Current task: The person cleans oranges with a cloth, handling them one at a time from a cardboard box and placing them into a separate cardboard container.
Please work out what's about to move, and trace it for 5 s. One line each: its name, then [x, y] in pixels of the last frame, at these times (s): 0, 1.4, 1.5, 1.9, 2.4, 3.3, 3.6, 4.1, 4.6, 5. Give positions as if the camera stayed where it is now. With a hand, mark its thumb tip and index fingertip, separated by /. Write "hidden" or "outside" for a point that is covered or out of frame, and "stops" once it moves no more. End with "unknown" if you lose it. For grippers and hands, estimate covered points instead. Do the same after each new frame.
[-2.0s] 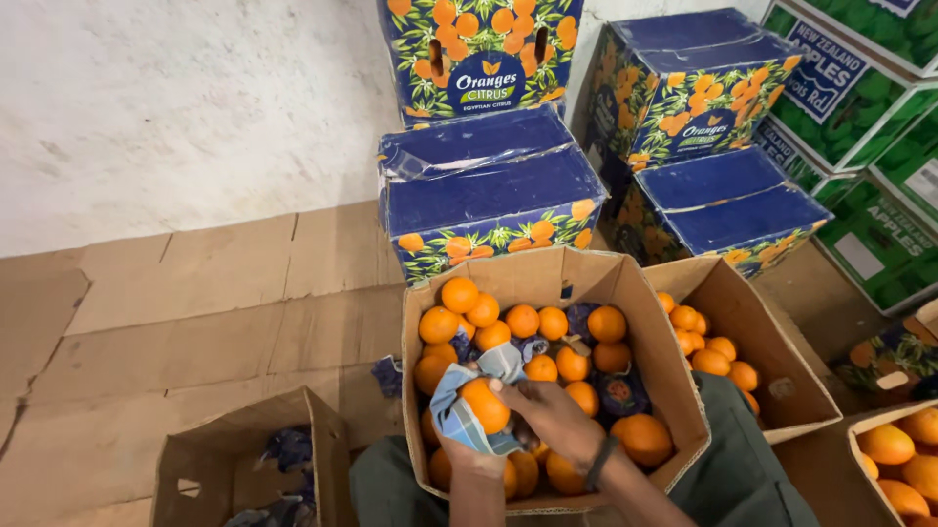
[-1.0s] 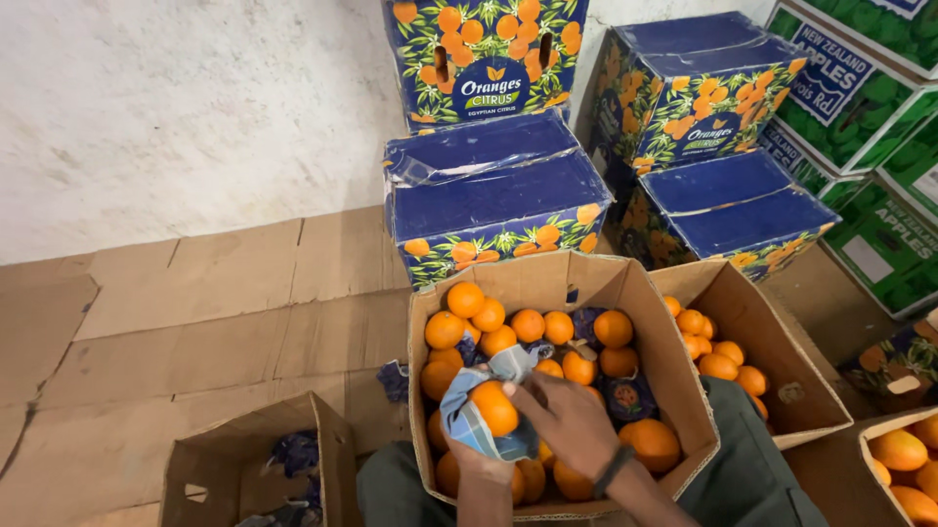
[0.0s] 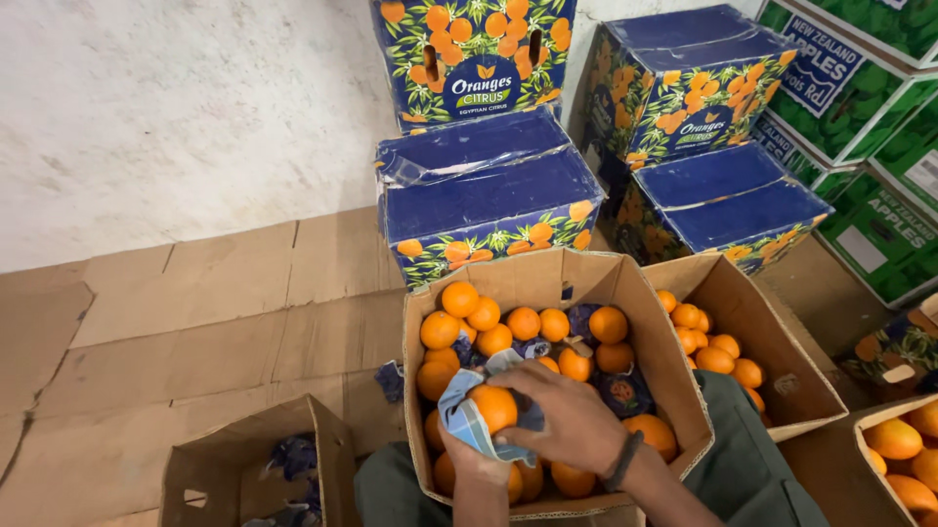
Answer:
blue checked cloth: [472, 411] [464, 400] [463, 398] [492, 406] [487, 403] [450, 421] [440, 420] [463, 417] [476, 414] [474, 420]
orange: [492, 408] [488, 401] [486, 397] [538, 351] [732, 296] hidden hidden hidden hidden hidden
orange: [648, 438] [648, 438] [648, 438] [648, 438] [648, 438] [648, 438] [648, 438] [644, 444] [632, 433] [522, 391]
left hand: [453, 396]/[475, 378] [458, 379]/[474, 368] [455, 380]/[472, 366] [458, 377]/[476, 365] [456, 378]/[468, 368] [414, 396]/[428, 390] [406, 389]/[425, 392] [414, 383]/[444, 370] [461, 395]/[470, 385] [460, 390]/[472, 380]
right hand: [502, 439]/[497, 382] [499, 436]/[503, 378] [496, 429]/[502, 374] [527, 379]/[548, 326] [722, 291]/[738, 276] [663, 309]/[657, 293] [600, 438]/[600, 410] [630, 457]/[631, 421] [623, 457]/[620, 418] [525, 415]/[529, 363]

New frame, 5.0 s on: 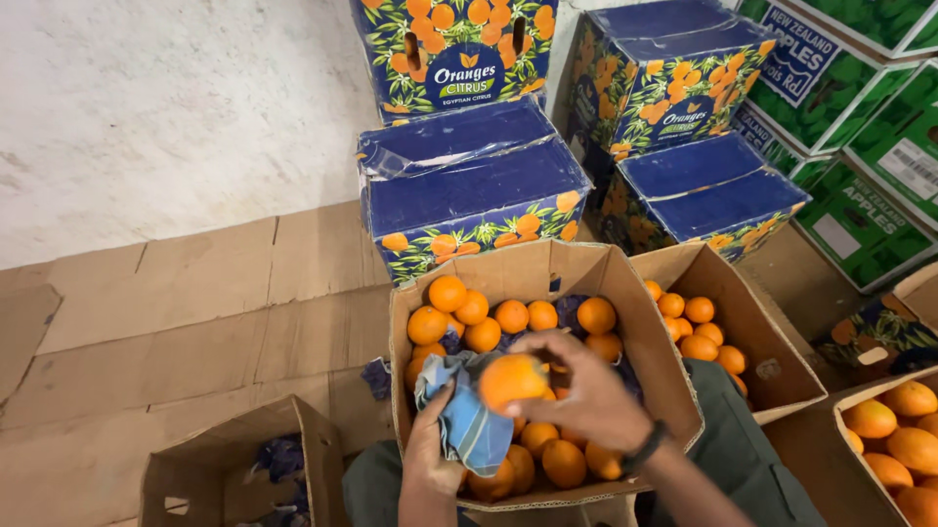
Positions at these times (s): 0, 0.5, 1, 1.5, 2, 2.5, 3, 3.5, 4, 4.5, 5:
blue checked cloth: [463, 414] [456, 411] [450, 388] [438, 389] [453, 397] [439, 399] [445, 402] [450, 403] [450, 404] [442, 407] [439, 410]
orange: [513, 384] [470, 398] [467, 408] [452, 411] [471, 414] [463, 409] [466, 409] [470, 411] [475, 414] [488, 408] [483, 428]
left hand: [449, 385]/[461, 374] [451, 399]/[452, 372] [478, 429]/[444, 379] [443, 409]/[433, 381] [429, 393]/[440, 377] [414, 386]/[435, 374] [423, 384]/[441, 375] [431, 382]/[451, 376] [431, 380]/[455, 374] [423, 386]/[443, 369] [415, 391]/[439, 374]
right hand: [515, 408]/[518, 356] [467, 422]/[477, 378] [474, 431]/[472, 382] [462, 445]/[441, 401] [458, 419]/[471, 403] [464, 434]/[484, 382] [466, 425]/[470, 396] [483, 414]/[472, 417] [501, 395]/[482, 410] [488, 425]/[480, 392] [486, 459]/[458, 410]

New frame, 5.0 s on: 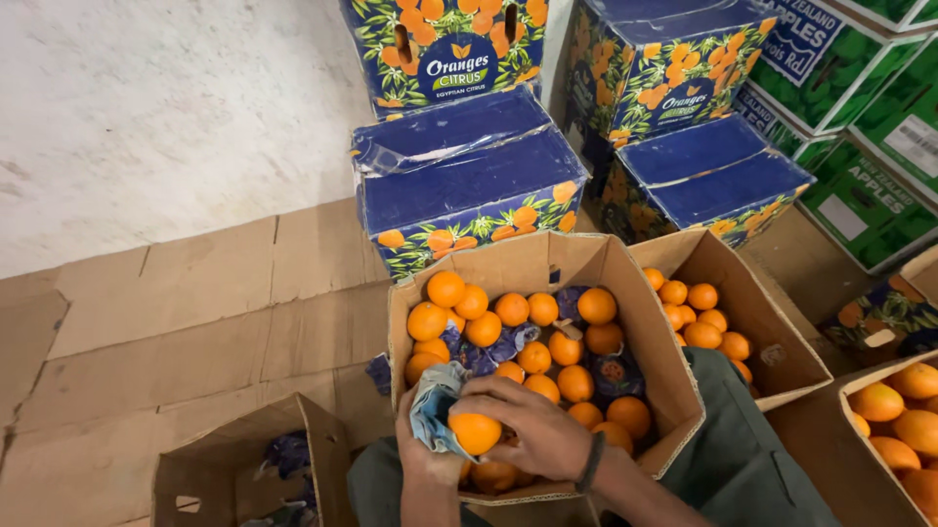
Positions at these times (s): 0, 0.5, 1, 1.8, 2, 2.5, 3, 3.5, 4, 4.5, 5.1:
blue checked cloth: [437, 407] [433, 408] [425, 412] [430, 408] [424, 410] [434, 425] [423, 436] [424, 435] [428, 408] [420, 429] [449, 418]
orange: [475, 427] [469, 414] [473, 429] [469, 417] [462, 416] [479, 421] [481, 410] [478, 385] [467, 413] [471, 446] [647, 288]
left hand: [412, 389]/[437, 371] [409, 384]/[428, 374] [397, 390]/[420, 383] [400, 395]/[428, 375] [399, 387]/[421, 378] [409, 396]/[417, 414] [397, 401]/[411, 420] [386, 406]/[410, 423] [392, 397]/[422, 379] [404, 395]/[424, 401] [403, 388]/[430, 376]
right hand: [482, 457]/[453, 409] [459, 444]/[464, 389] [462, 448]/[466, 408] [477, 445]/[466, 388] [465, 446]/[456, 394] [479, 407]/[483, 405] [499, 392]/[482, 402] [512, 372]/[485, 383] [474, 422]/[469, 382] [477, 475]/[458, 413] [665, 301]/[649, 270]

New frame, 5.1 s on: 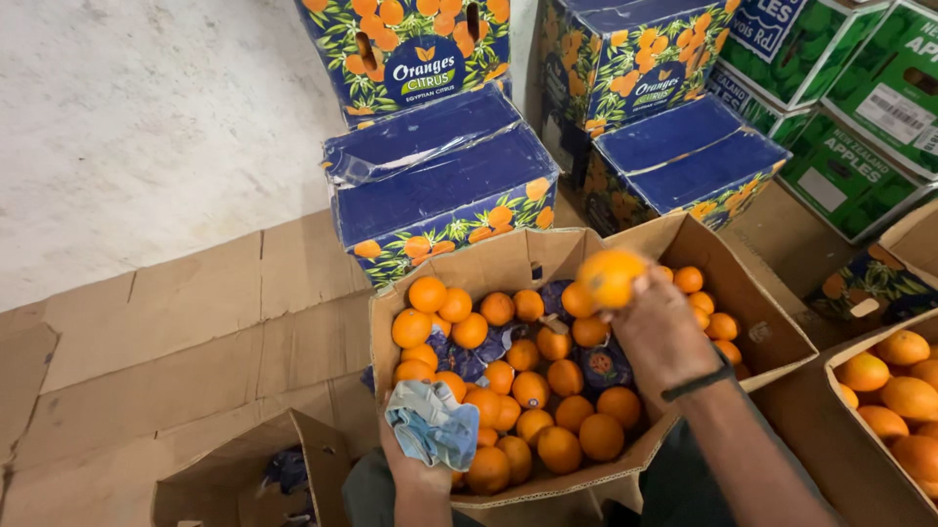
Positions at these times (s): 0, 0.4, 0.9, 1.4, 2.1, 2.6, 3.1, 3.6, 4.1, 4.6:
blue checked cloth: [432, 425] [438, 424] [443, 374] [425, 371] [491, 384] [428, 361] [434, 373] [441, 384] [429, 398] [421, 405]
orange: [611, 278] [728, 280] hidden hidden hidden hidden hidden hidden hidden hidden
orange: [454, 305] [454, 305] [454, 305] [454, 305] [521, 324] [529, 324] [457, 392] [465, 402] [458, 411] [452, 414]
left hand: [384, 400]/[410, 384] [395, 395]/[419, 384] [397, 351]/[421, 335] [373, 362]/[396, 337] [443, 374]/[463, 352] [372, 359]/[393, 331] [389, 360]/[418, 340] [416, 359]/[444, 353] [398, 384]/[431, 374] [396, 407]/[416, 386]
right hand: [628, 290]/[612, 260] [771, 278]/[729, 275] [746, 268]/[716, 246] [608, 293]/[598, 282] [510, 339]/[528, 307] [531, 342]/[530, 308] [458, 426]/[459, 367] [479, 377]/[469, 388] [468, 394]/[466, 395] [456, 445]/[453, 382]

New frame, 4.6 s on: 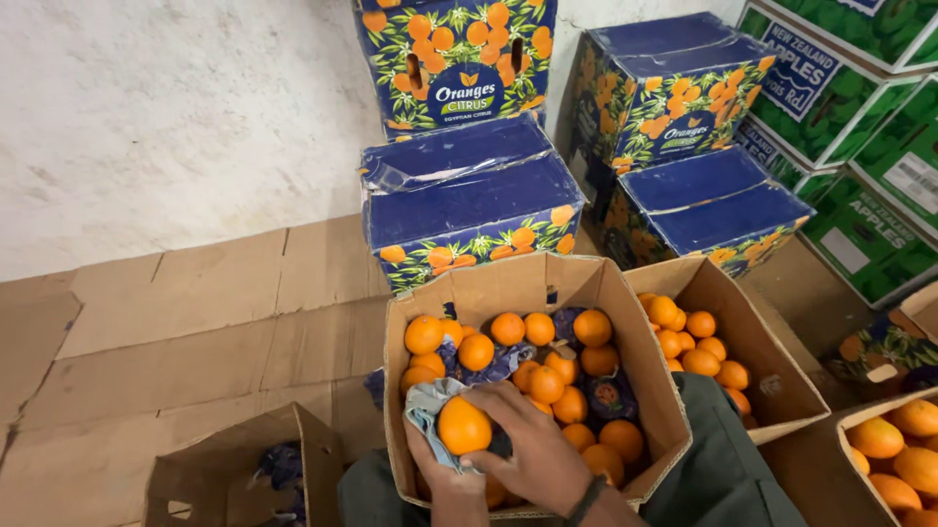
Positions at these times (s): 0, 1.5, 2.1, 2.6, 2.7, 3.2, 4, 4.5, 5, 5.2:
blue checked cloth: [432, 413] [441, 423] [432, 424] [428, 441] [428, 428] [441, 449] [461, 431] stops
orange: [463, 426] [469, 434] [464, 429] [465, 445] [466, 432] [484, 445] [751, 294] hidden hidden hidden
orange: [545, 384] [545, 384] [545, 384] [545, 384] [545, 384] [545, 384] [545, 384] [527, 381] [523, 381] [520, 364]
left hand: [407, 411]/[430, 394] [413, 416]/[440, 396] [410, 425]/[434, 399] [403, 425]/[428, 414] [444, 424]/[431, 409] [414, 421]/[436, 409] [410, 433]/[427, 404] stops
right hand: [468, 455]/[472, 392] [468, 458]/[486, 417] [459, 449]/[477, 413] [469, 425]/[468, 438] [466, 453]/[476, 413] [485, 471]/[483, 419] [718, 300]/[697, 293] [519, 389]/[517, 367] [521, 406]/[520, 373] [511, 388]/[522, 346]

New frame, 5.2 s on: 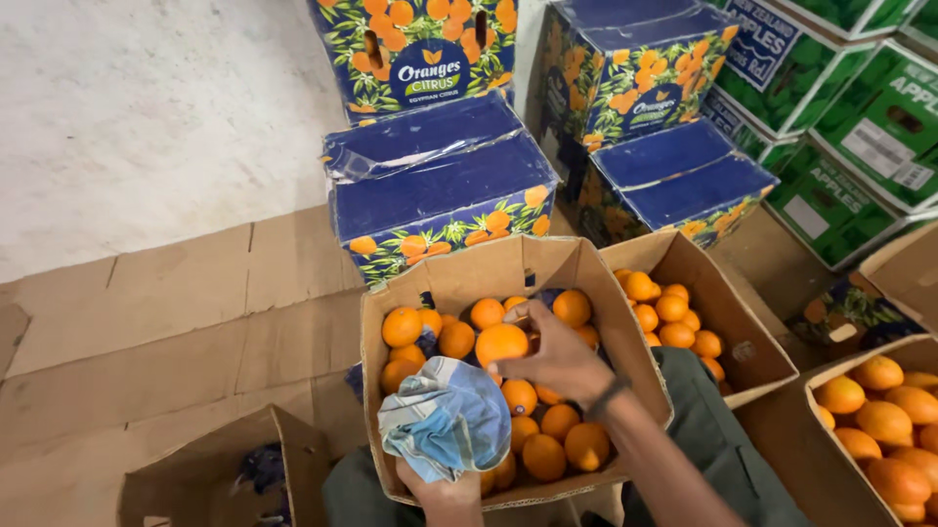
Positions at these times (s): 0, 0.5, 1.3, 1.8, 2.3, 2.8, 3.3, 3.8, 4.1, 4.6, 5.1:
blue checked cloth: [444, 420] [417, 430] [426, 426] [432, 428] [438, 431] [438, 438] [447, 423] [429, 423] [444, 428] [429, 412] [452, 420]
orange: [501, 347] [446, 422] [457, 423] [463, 431] [465, 432] [470, 437] [474, 425] [458, 424] [471, 429] [460, 418] [487, 370]
left hand: [399, 425]/[412, 393] [406, 425]/[413, 395] [426, 417]/[413, 394] [472, 431]/[409, 407] [446, 424]/[414, 398] [450, 424]/[420, 401] [460, 413]/[431, 391] [417, 413]/[429, 391] [420, 405]/[443, 393] [405, 411]/[428, 388] [411, 404]/[431, 386]
right hand: [493, 372]/[502, 329] [449, 453]/[455, 399] [463, 456]/[458, 402] [466, 420]/[477, 430] [464, 451]/[464, 401] [473, 406]/[472, 418] [470, 458]/[461, 410] [457, 457]/[466, 400] [478, 453]/[466, 405] [456, 443]/[467, 401] [477, 394]/[492, 362]

